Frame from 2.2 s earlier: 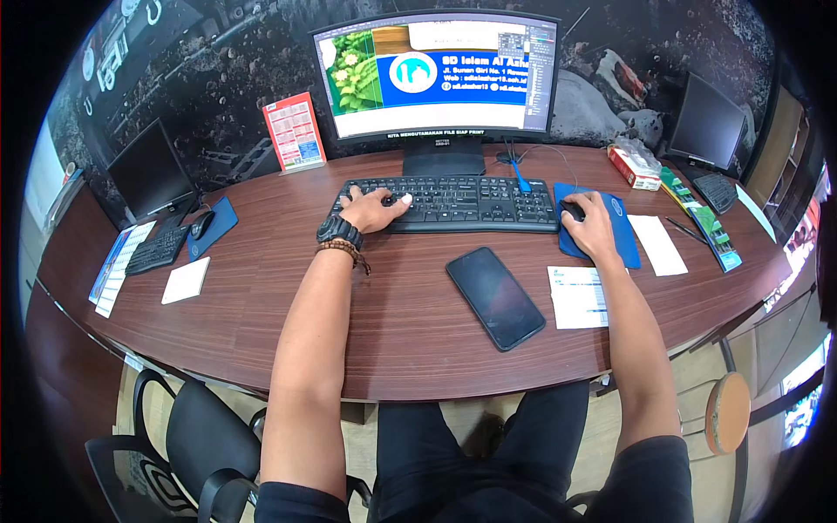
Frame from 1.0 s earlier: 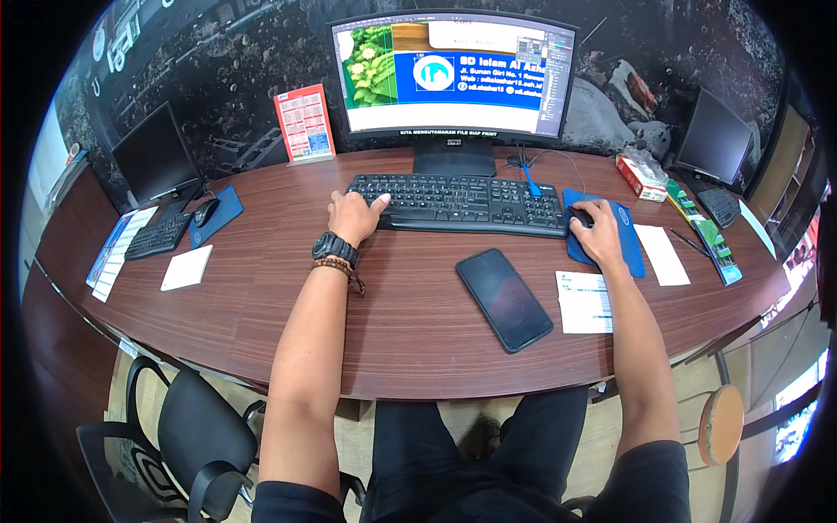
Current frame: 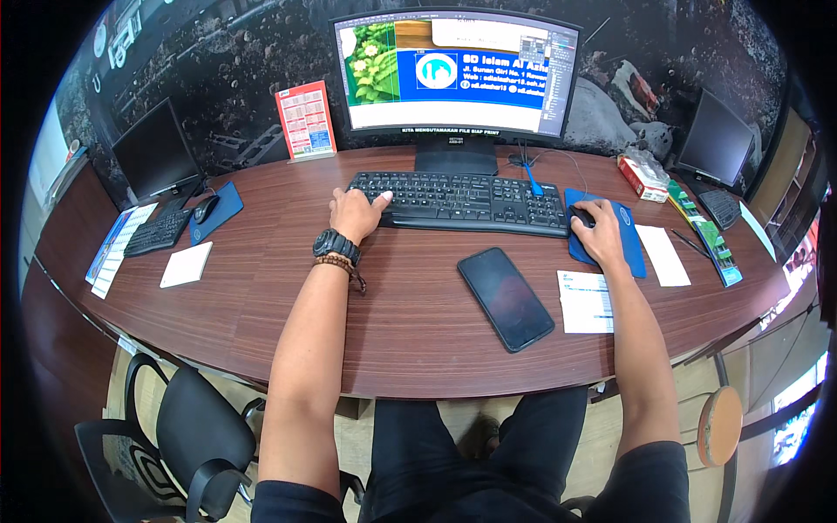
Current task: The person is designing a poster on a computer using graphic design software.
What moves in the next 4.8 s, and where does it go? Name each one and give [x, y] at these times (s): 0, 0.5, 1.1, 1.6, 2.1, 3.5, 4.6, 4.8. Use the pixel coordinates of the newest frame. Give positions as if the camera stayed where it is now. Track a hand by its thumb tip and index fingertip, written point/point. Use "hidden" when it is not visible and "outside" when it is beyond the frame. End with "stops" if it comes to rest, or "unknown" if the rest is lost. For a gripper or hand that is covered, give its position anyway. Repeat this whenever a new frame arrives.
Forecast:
left hand: [389, 197]/[358, 204] [390, 197]/[359, 205] [389, 197]/[357, 205] [389, 197]/[357, 205] [388, 197]/[356, 204] [387, 196]/[354, 204] [403, 214]/[356, 194] [404, 215]/[358, 196]
right hand: [577, 220]/[580, 206] [577, 220]/[580, 206] [580, 221]/[582, 207] [580, 222]/[582, 207] [579, 221]/[581, 207] [570, 222]/[570, 212] [516, 217]/[516, 210] [519, 213]/[518, 210]

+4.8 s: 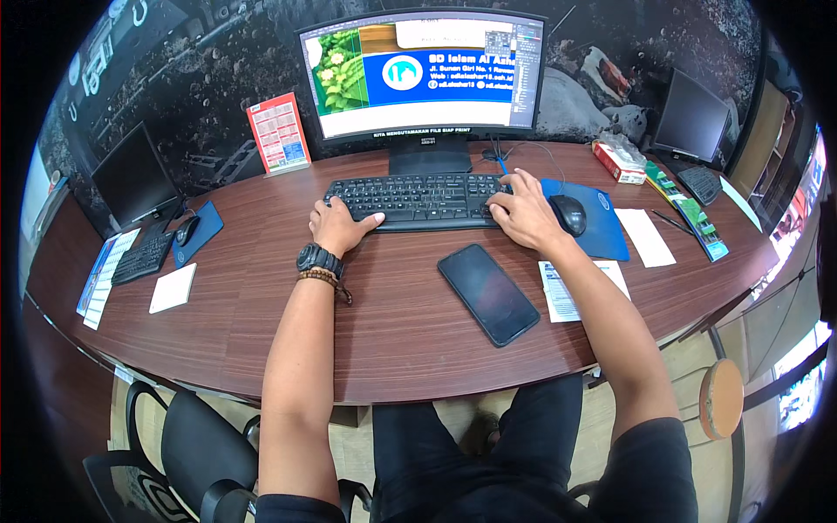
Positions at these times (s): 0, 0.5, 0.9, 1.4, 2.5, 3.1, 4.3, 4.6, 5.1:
left hand: [382, 219]/[335, 204] [380, 219]/[335, 205] [380, 214]/[341, 201] [382, 199]/[352, 193] [365, 215]/[335, 210] [365, 215]/[337, 214] [384, 211]/[340, 197] stops
right hand: [497, 208]/[495, 205] [544, 202]/[542, 193] [556, 205]/[558, 193] [553, 207]/[562, 184] [556, 209]/[557, 195] [553, 209]/[555, 195] [434, 196]/[434, 180] [416, 193]/[421, 176] [520, 189]/[519, 174]

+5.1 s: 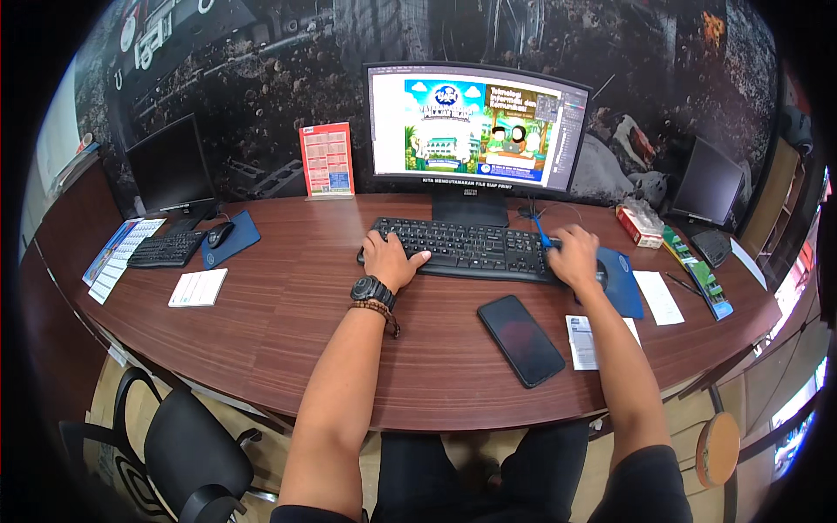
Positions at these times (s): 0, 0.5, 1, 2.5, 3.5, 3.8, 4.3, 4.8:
right hand: [552, 249]/[552, 234] [580, 267]/[584, 253] [580, 266]/[583, 252] [584, 268]/[586, 255] [583, 268]/[586, 255] [583, 268]/[587, 255] [585, 267]/[590, 252] [591, 268]/[595, 249]

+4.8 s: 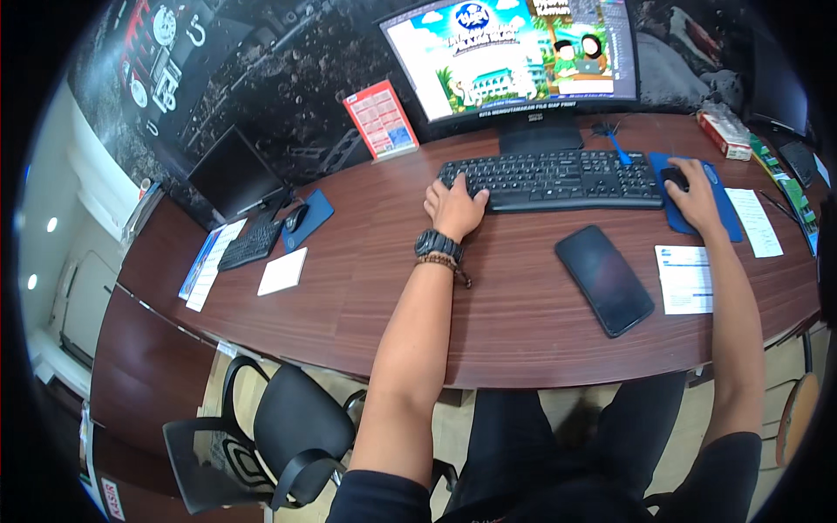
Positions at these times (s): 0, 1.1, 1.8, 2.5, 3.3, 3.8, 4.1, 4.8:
left hand: [487, 193]/[461, 175] [449, 196]/[453, 174] [480, 190]/[461, 179] [481, 192]/[458, 179] [481, 192]/[458, 180] [481, 192]/[458, 179] [481, 193]/[460, 179] [495, 180]/[477, 175]

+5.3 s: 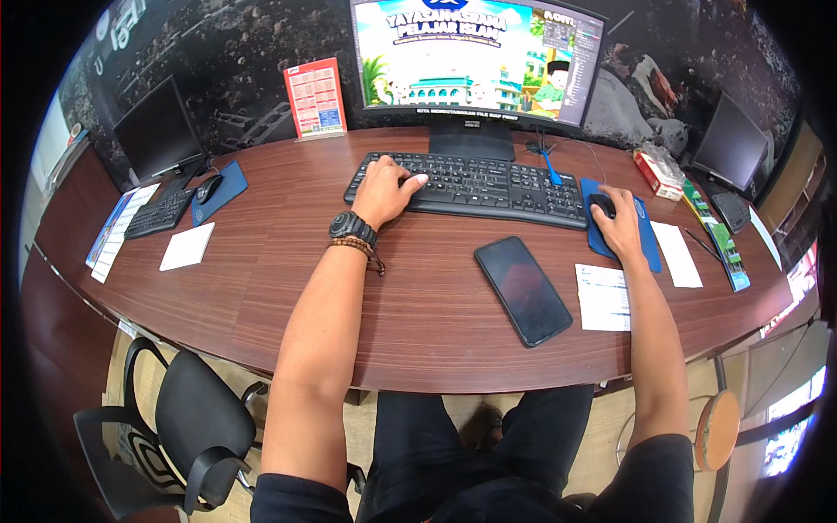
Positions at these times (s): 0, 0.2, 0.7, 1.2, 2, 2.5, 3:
left hand: [424, 180]/[405, 177] [410, 175]/[394, 172] [406, 171]/[389, 163] [394, 170]/[368, 161] [417, 181]/[400, 168] [419, 184]/[403, 170] [428, 187]/[416, 178]
right hand: [595, 208]/[600, 190] [594, 204]/[603, 183] [582, 197]/[583, 179] [524, 219]/[526, 182] [509, 180]/[491, 173] [455, 186]/[444, 181] [579, 188]/[578, 173]

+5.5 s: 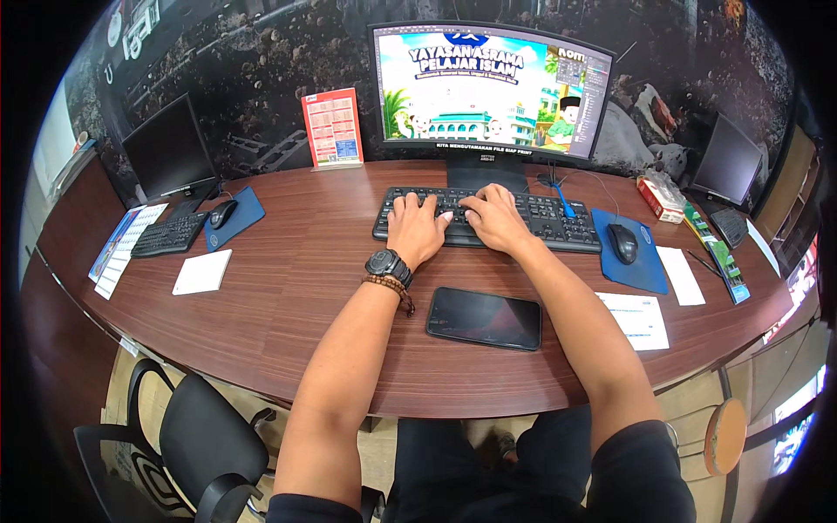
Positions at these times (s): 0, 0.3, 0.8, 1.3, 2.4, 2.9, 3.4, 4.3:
left hand: [445, 215]/[429, 197] [445, 220]/[435, 212] [446, 216]/[432, 203] [444, 215]/[435, 205] [442, 222]/[433, 209] [448, 213]/[423, 203] [442, 217]/[422, 208] [435, 214]/[408, 201]
right hand: [472, 214]/[464, 205] [508, 211]/[505, 201] [469, 217]/[466, 206] [468, 226]/[461, 221] [486, 215]/[482, 208] [469, 214]/[468, 204] [471, 218]/[469, 207] [493, 211]/[473, 193]

